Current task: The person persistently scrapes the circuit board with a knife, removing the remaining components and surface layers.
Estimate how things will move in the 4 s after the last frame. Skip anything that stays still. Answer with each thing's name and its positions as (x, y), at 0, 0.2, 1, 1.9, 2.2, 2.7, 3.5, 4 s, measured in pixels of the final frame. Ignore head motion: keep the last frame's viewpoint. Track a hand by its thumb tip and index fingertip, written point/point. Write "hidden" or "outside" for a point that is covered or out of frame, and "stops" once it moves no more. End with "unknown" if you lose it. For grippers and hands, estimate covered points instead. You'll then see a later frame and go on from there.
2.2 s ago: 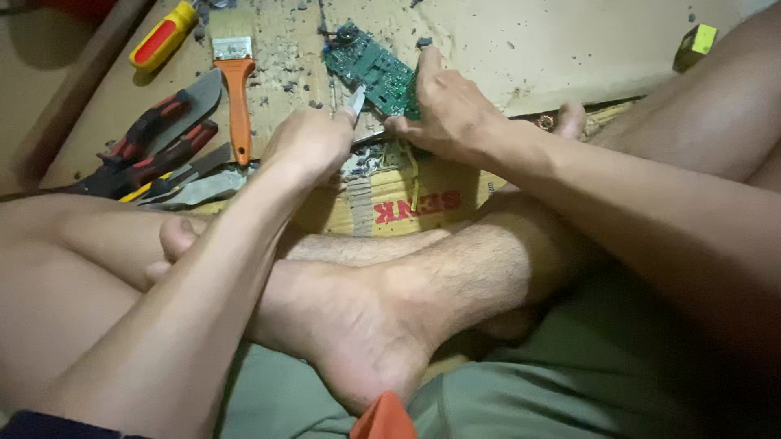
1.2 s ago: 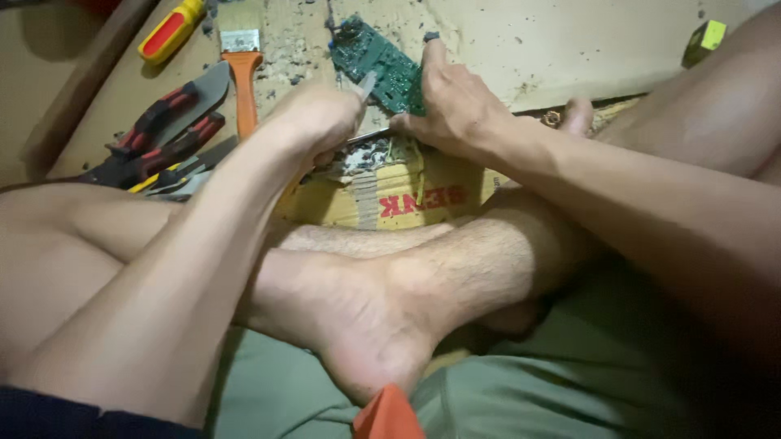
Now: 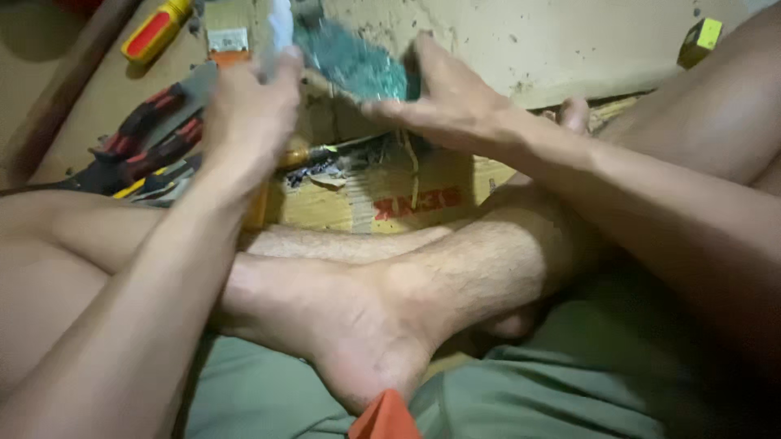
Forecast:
green circuit board with gray coating: (356, 61) (368, 59) (399, 122) (399, 113) (409, 108) (406, 101) (389, 124) (385, 124)
yellow-handled knife: (271, 91) (280, 157) (297, 178) (292, 166) (359, 100) (378, 113) (288, 135) (279, 151)
left hand: (291, 49)/(303, 97) (293, 38)/(299, 70) (343, 71)/(340, 82) (324, 78)/(331, 111) (351, 109)/(357, 131) (373, 115)/(374, 155) (352, 98)/(309, 148) (357, 122)/(315, 155)
right hand: (362, 113)/(400, 70) (357, 98)/(399, 41) (381, 79)/(382, 83) (441, 122)/(398, 84) (399, 78)/(407, 83) (418, 80)/(410, 81) (390, 104)/(380, 112) (388, 119)/(398, 103)

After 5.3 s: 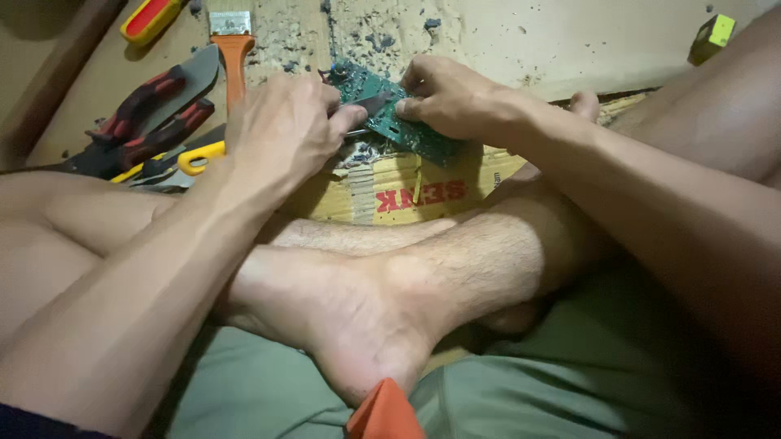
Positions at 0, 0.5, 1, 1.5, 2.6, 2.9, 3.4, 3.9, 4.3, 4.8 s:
green circuit board with gray coating: (390, 112) (393, 112) (391, 110) (389, 114) (383, 108) (382, 106) (378, 44) (388, 71) (380, 80) (368, 74)
yellow-handled knife: (290, 128) (313, 114) (302, 129) (226, 158) (231, 177) (255, 145) (302, 83) (287, 103) (284, 76) (295, 90)
left hand: (362, 108)/(326, 136) (350, 94)/(316, 139) (358, 101)/(314, 144) (368, 114)/(316, 135) (349, 111)/(308, 144) (302, 128)/(303, 140) (302, 89)/(293, 129) (289, 114)/(278, 139) (288, 83)/(273, 94) (303, 124)/(282, 96)
right hand: (395, 106)/(405, 99) (397, 109)/(405, 98) (393, 105)/(402, 104) (392, 107)/(399, 120) (387, 107)/(406, 95) (390, 101)/(405, 116) (422, 60)/(428, 38) (405, 104)/(422, 56) (386, 99)/(410, 63) (387, 86)/(406, 57)

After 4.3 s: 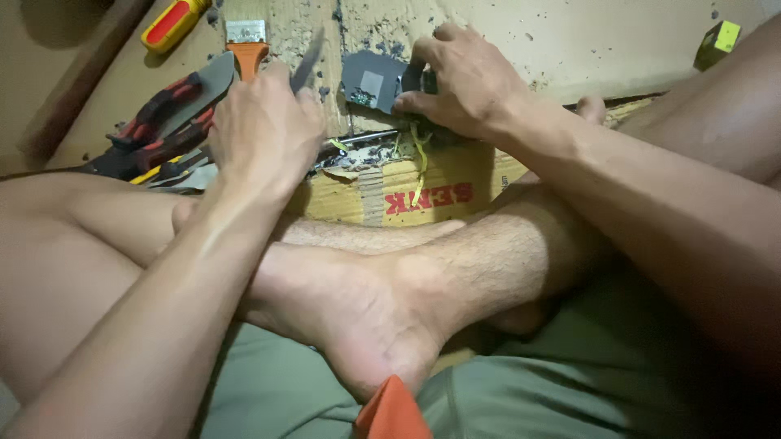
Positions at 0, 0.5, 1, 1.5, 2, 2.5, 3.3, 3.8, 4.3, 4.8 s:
green circuit board with gray coating: (390, 87) (379, 80) (374, 105) (375, 102) (371, 97) (356, 102) (375, 105) (380, 98) (377, 101) (391, 109)
yellow-handled knife: (299, 83) (309, 97) (312, 114) (310, 117) (256, 75) (288, 114) (293, 125) (322, 121) stops
small amber-handled flathead screwdriver: (348, 141) (348, 141) (348, 141) (348, 141) (269, 119) (305, 163) (299, 167) (262, 141) (326, 154) (359, 137)
left hand: (303, 89)/(288, 100) (317, 128)/(296, 102) (303, 155)/(293, 147) (317, 163)/(299, 148) (231, 102)/(233, 113) (281, 170)/(272, 175) (270, 197)/(261, 177) (258, 179)/(252, 152) (309, 189)/(305, 166) (350, 152)/(360, 137)
right hand: (397, 104)/(420, 70) (398, 92)/(416, 64) (383, 114)/(404, 92) (389, 116)/(415, 94) (384, 111)/(403, 90) (389, 76)/(415, 90) (391, 113)/(410, 104) (385, 112)/(416, 101) (365, 126)/(413, 88) (398, 128)/(433, 104)

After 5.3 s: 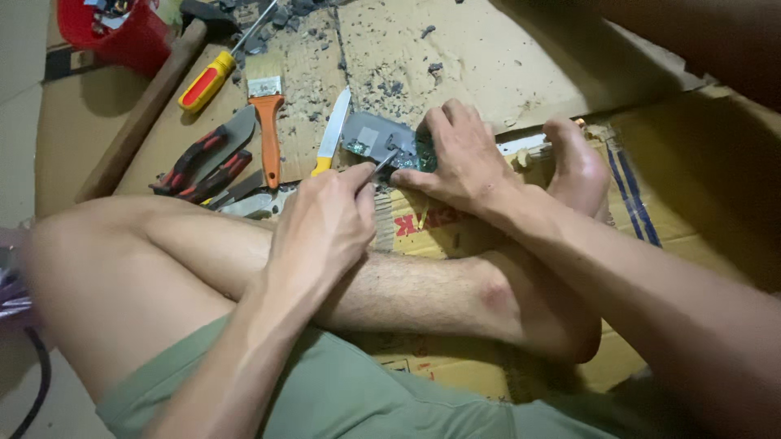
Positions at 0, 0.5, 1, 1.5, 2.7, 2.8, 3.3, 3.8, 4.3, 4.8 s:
green circuit board with gray coating: (393, 143) (392, 143) (398, 137) (409, 139) (401, 131) (403, 131) (400, 127) (401, 125) (399, 126) (402, 115)
small amber-handled flathead screwdriver: (373, 173) (388, 174) (386, 166) (374, 161) (396, 165) (401, 160) (406, 152) (407, 151) (409, 149) (411, 137)
left hand: (365, 187)/(377, 176) (367, 191)/(378, 183) (370, 195)/(376, 167) (369, 180)/(371, 157) (387, 187)/(395, 165) (387, 195)/(396, 170) (398, 190)/(403, 166) (400, 166)/(410, 160) (400, 176)/(414, 167) (408, 168)/(415, 149)
right hand: (396, 173)/(429, 138) (400, 175)/(428, 140) (418, 174)/(443, 139) (437, 114)/(446, 135) (403, 158)/(401, 159) (400, 158)/(399, 162) (404, 160)/(399, 165) (408, 155)/(404, 172) stops

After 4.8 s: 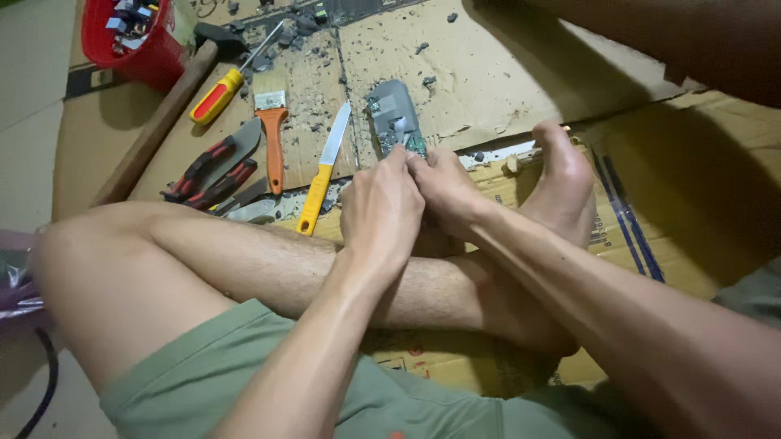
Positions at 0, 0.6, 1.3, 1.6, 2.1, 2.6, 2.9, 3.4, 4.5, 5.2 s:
green circuit board with gray coating: (397, 124) (397, 124) (392, 135) (398, 133) (401, 139) (400, 136) (401, 129) (400, 131) (397, 130) (400, 120)
small amber-handled flathead screwdriver: (404, 143) (399, 116) (398, 144) (402, 137) (400, 131) (403, 156) (410, 156) (404, 160) (401, 167) (405, 145)
left hand: (400, 171)/(408, 155) (398, 150)/(401, 141) (385, 170)/(396, 154) (392, 167)/(393, 147) (394, 162)/(410, 157) (388, 182)/(407, 184) (403, 188)/(410, 169) (400, 202)/(402, 171) (402, 186)/(400, 166) (409, 168)/(408, 158)

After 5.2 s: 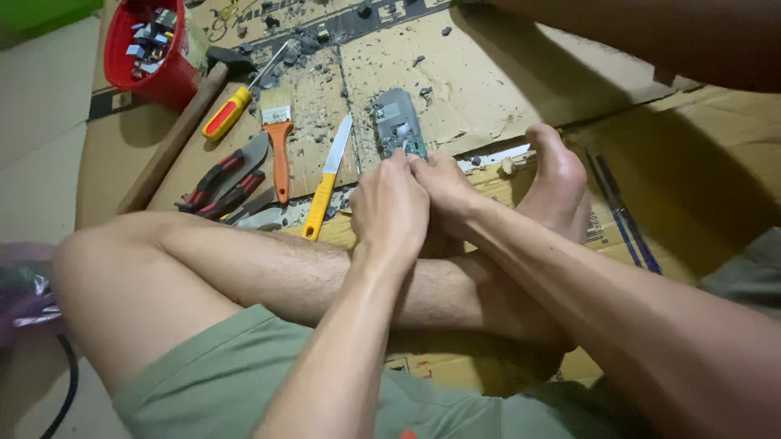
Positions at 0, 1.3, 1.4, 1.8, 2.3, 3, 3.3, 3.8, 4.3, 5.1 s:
green circuit board with gray coating: (399, 127) (401, 137) (400, 135) (401, 136) (403, 141) (406, 140) (405, 125) (405, 124) (405, 122) (379, 138)
small amber-handled flathead screwdriver: (403, 149) (399, 156) (397, 154) (394, 152) (394, 142) (397, 140) (404, 137) (405, 136) (380, 141) (330, 151)
left hand: (407, 169)/(407, 162) (391, 181)/(392, 164) (402, 189)/(403, 168) (392, 166)/(398, 156) (385, 177)/(394, 157) (382, 175)/(387, 157) (411, 151)/(412, 144) (412, 152)/(401, 148) (408, 157)/(397, 133) (390, 157)/(383, 168)
right hand: (408, 167)/(402, 177) (404, 160)/(402, 169) (402, 166)/(402, 176) (410, 163)/(403, 166) (404, 155)/(404, 159) (408, 154)/(407, 154) (403, 180)/(401, 174) (414, 161)/(408, 166) (411, 162)/(403, 169) (397, 122)/(389, 154)

